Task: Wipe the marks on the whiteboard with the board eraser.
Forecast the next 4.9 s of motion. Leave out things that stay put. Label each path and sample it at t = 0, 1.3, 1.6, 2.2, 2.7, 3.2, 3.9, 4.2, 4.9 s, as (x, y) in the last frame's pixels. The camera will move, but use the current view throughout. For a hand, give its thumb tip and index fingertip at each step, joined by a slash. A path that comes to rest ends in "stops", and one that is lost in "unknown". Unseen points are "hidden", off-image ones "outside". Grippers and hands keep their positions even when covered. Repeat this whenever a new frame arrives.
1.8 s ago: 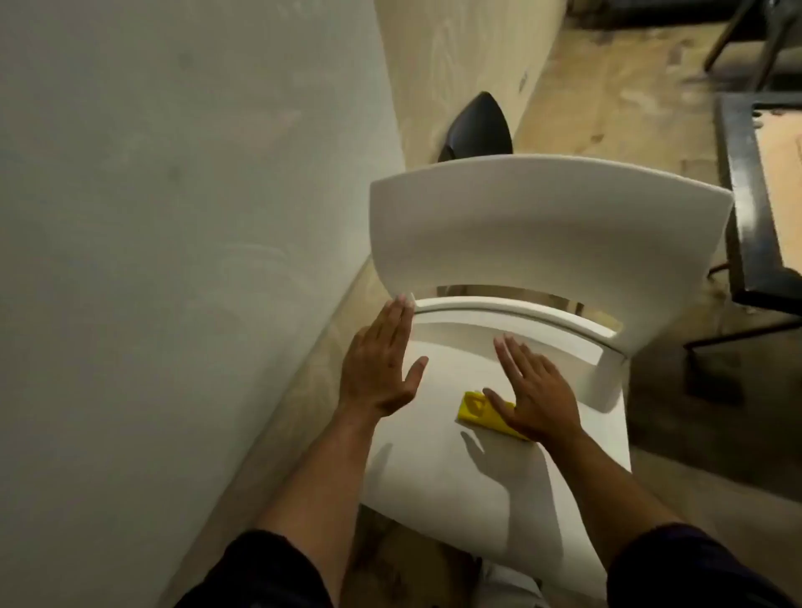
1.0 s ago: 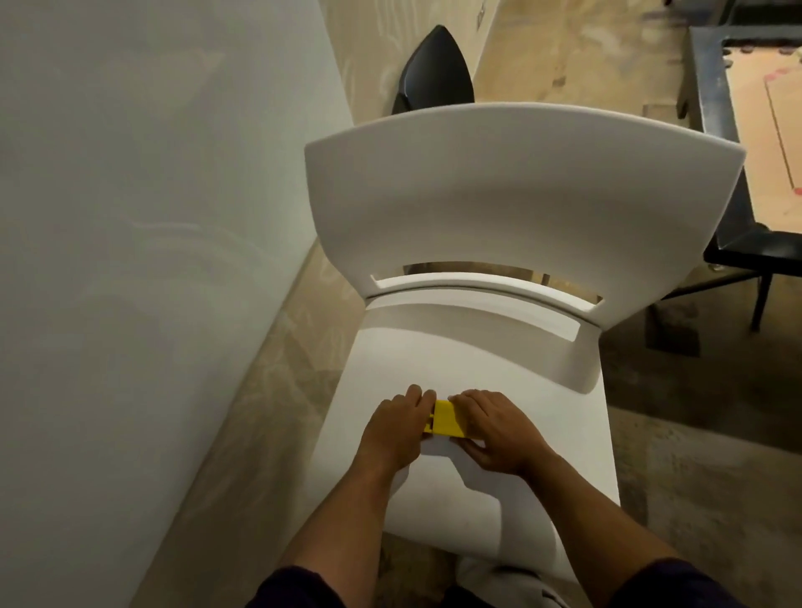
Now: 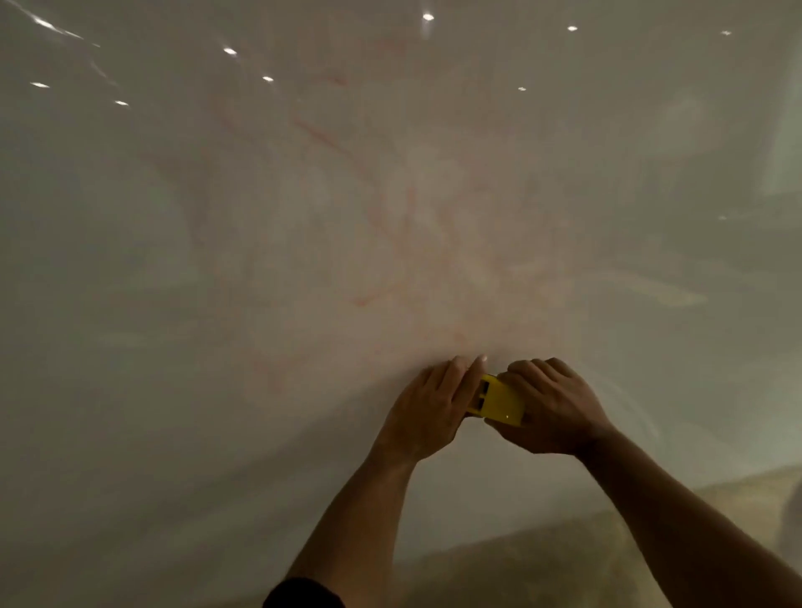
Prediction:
yellow board eraser: (506, 402) (166, 52) (119, 190) (113, 131) (137, 187) (204, 80) (199, 149) (219, 72) (292, 28)
left hand: (467, 396)/(470, 356) (12, 209)/outside (11, 209)/outside (11, 210)/outside (14, 209)/outside (65, 144)/(6, 71) (68, 123)/(14, 43) (69, 124)/(12, 44) (81, 125)/(28, 36)
right hand: (489, 412)/(505, 374) (174, 90)/(158, 32) (140, 197)/(98, 165) (132, 144)/(105, 105) (160, 216)/(121, 190) (234, 98)/(200, 53) (233, 138)/(192, 101) (246, 100)/(221, 42) (297, 78)/(282, 30)

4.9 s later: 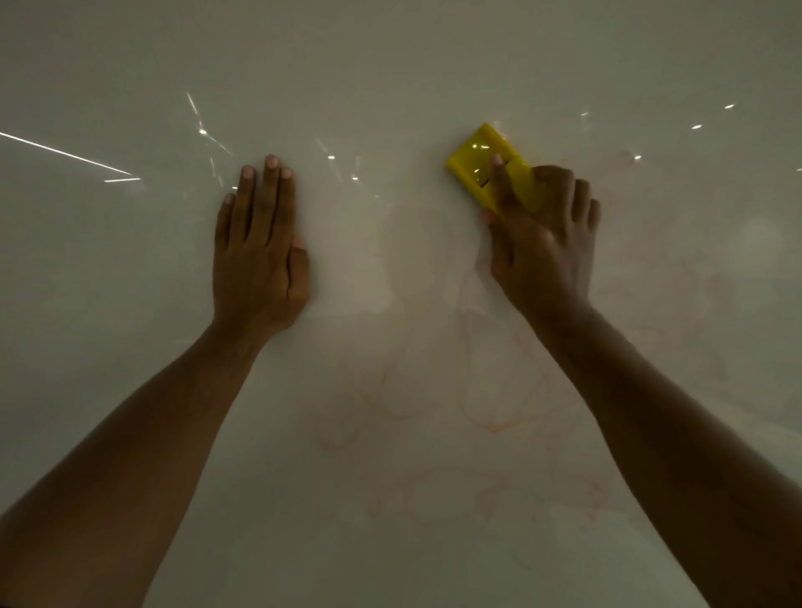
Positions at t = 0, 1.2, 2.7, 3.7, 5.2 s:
yellow board eraser: (500, 179) (429, 163) (647, 161) (575, 205) (700, 238)
left hand: (286, 237)/(273, 170) (373, 213)/(320, 147) (423, 203)/(419, 136) (426, 202)/(420, 136) (460, 197)/(476, 124)
right hand: (485, 215)/(484, 178) (464, 160)/(451, 117) (630, 186)/(655, 141) (575, 235)/(580, 193) (714, 266)/(741, 223)

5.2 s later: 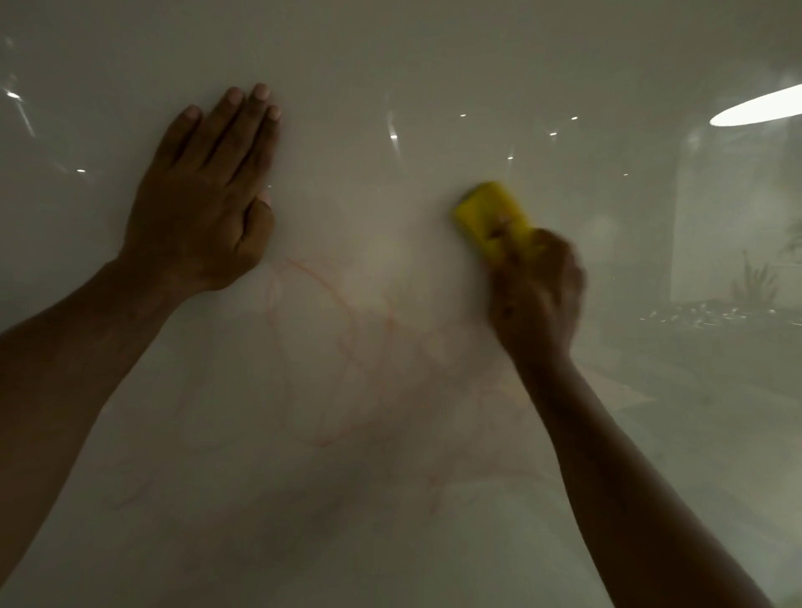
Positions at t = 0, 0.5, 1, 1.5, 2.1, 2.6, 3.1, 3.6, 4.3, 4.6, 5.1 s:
yellow board eraser: (503, 233) (608, 269) (448, 285) (361, 255) (292, 273) (233, 339) (263, 261) (244, 276) (194, 360) (163, 328) (250, 343)
left hand: (253, 188)/(259, 102) (256, 188)/(260, 103) (257, 189)/(260, 105) (245, 197)/(257, 116) (181, 183)/(179, 102) (156, 180)/(156, 104) (89, 193)/(78, 117) (42, 216)/(34, 139) (34, 225)/(22, 141) (34, 225)/(21, 141) (32, 235)/(19, 141)
right hand: (515, 260)/(532, 219) (588, 283)/(631, 258) (427, 333)/(433, 295) (374, 296)/(366, 255) (314, 307)/(298, 266) (288, 331)/(252, 292) (280, 301)/(264, 241) (237, 341)/(205, 293) (226, 395)/(187, 352) (166, 390)/(138, 352) (238, 384)/(242, 347)

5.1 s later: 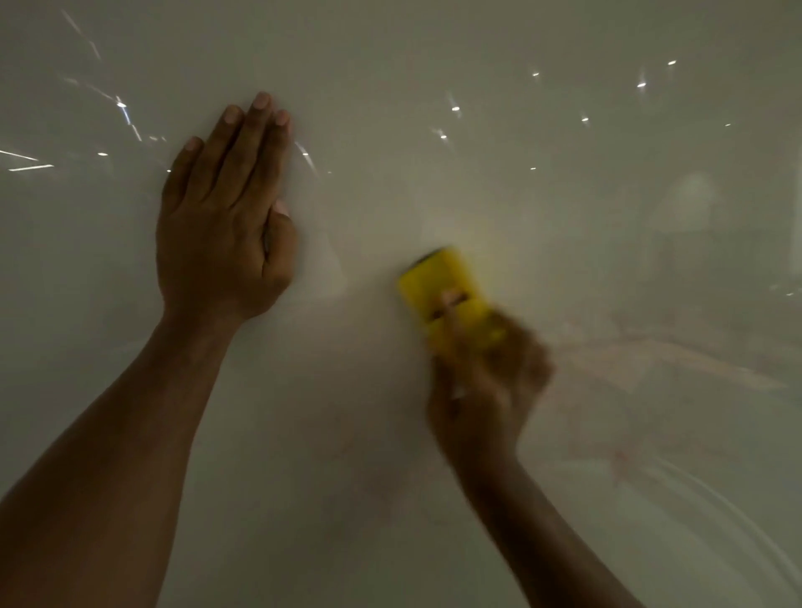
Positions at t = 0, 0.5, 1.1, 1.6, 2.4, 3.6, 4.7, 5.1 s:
yellow board eraser: (450, 306) (491, 325) (450, 355) (408, 402) (537, 350) (565, 343) (751, 286) (735, 289)
left hand: (269, 201)/(265, 106) (266, 194)/(257, 108) (265, 196)/(255, 117) (309, 211)/(323, 131) (445, 231)/(480, 128) (600, 185)/(635, 97) (645, 170)/(674, 78) (671, 172)/(684, 80)
right hand: (439, 347)/(444, 310) (445, 360)/(453, 312) (424, 401)/(416, 360) (455, 413)/(411, 390) (562, 380)/(554, 332) (590, 366)/(569, 328) (733, 322)/(773, 272) (750, 320)/(771, 277)

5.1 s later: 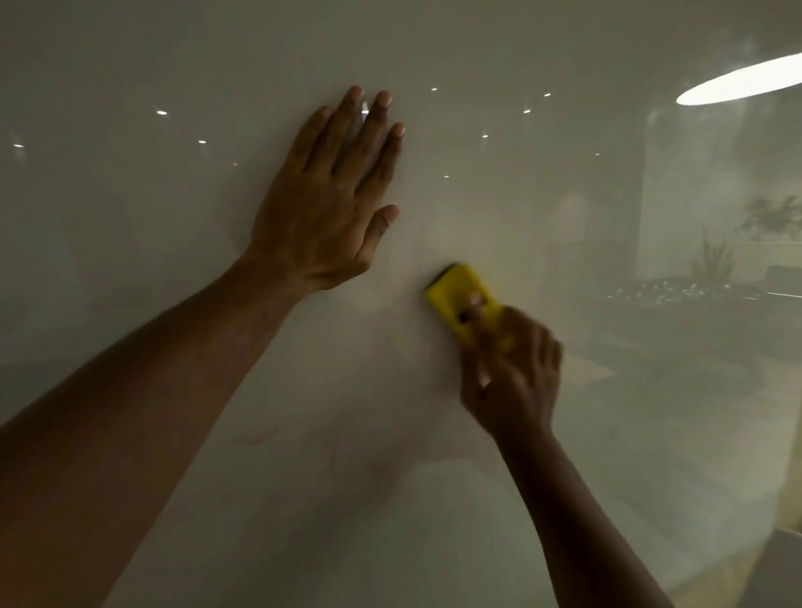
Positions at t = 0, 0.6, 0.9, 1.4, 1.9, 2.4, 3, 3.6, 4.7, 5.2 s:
yellow board eraser: (470, 308) (516, 336) (571, 319) (426, 317) (430, 226) (430, 338) (493, 332) (478, 417) (314, 211) (206, 123)
left hand: (391, 198)/(390, 110) (404, 206)/(392, 113) (402, 203)/(392, 114) (380, 206)/(386, 129) (285, 168)/(302, 93) (207, 200)/(211, 118) (220, 261)/(208, 168) (261, 297)/(290, 224) (63, 249)/(76, 165) outside
right hand: (482, 336)/(493, 298) (482, 377)/(501, 336) (554, 341)/(581, 303) (466, 325)/(463, 293) (448, 256)/(449, 217) (464, 361)/(464, 324) (466, 369)/(491, 332) (440, 449)/(460, 415) (317, 255)/(312, 205) (206, 194)/(177, 118)

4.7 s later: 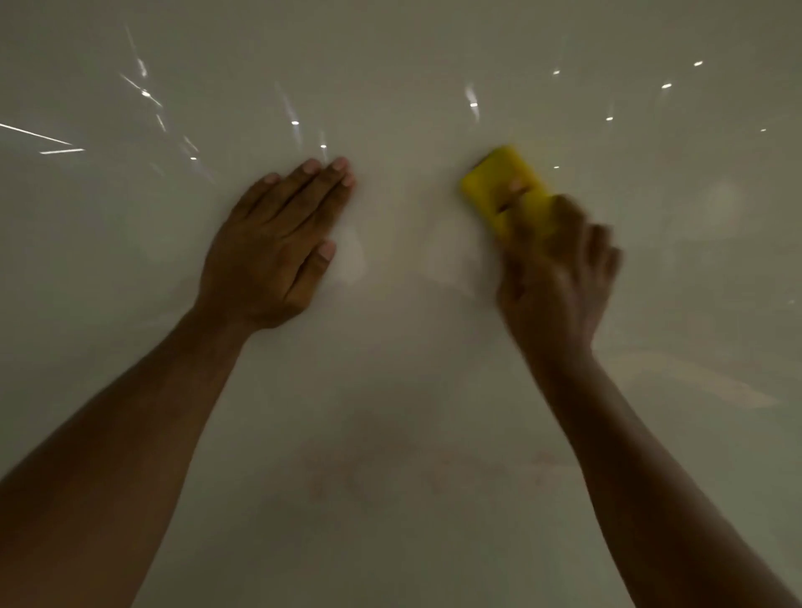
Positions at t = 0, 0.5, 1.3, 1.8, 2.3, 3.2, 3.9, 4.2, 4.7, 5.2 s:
yellow board eraser: (513, 202) (439, 128) (245, 392) (270, 449) (246, 517) (235, 510) (254, 472) (275, 451) (303, 496) (311, 526)
left hand: (323, 234)/(336, 169) (167, 247)/(142, 181) (183, 328)/(156, 262) (183, 349)/(160, 286) (182, 355)/(156, 294) (182, 356)/(158, 294) (181, 355)/(159, 295) (179, 354)/(155, 295) (191, 421)/(162, 372) (194, 429)/(162, 381)
right hand: (511, 243)/(511, 196) (425, 189)/(419, 125) (278, 410)/(241, 380) (290, 480)/(250, 449) (278, 524)/(239, 507) (266, 523)/(225, 505) (273, 511)/(227, 490) (299, 482)/(258, 456) (326, 528)/(279, 506) (346, 537)/(307, 513)

